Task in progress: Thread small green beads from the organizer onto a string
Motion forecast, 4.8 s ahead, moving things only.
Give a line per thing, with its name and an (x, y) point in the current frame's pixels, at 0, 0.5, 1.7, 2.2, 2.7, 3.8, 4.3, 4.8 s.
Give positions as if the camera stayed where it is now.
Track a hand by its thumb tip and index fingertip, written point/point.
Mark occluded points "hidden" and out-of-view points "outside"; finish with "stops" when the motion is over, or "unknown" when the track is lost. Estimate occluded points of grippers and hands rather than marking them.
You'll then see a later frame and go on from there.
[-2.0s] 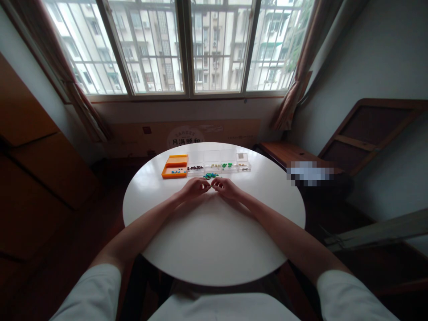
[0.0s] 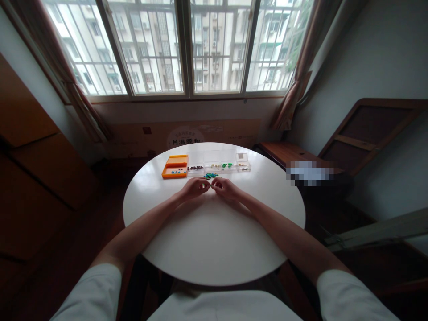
right hand: (213, 188)/(212, 187) (217, 178)/(219, 178) (231, 169)/(230, 167) (228, 180)/(225, 180) (228, 183)/(224, 182) (229, 184)/(227, 183) (227, 181)/(227, 182) (216, 184)/(217, 183)

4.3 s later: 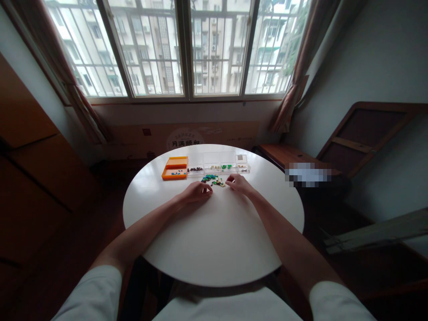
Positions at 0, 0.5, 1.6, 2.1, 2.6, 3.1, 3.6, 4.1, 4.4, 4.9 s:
thin string with beads: (219, 185) (214, 184) (210, 186) stops
right hand: (227, 183)/(227, 183) (216, 186)/(216, 184) (210, 187)/(211, 187) stops

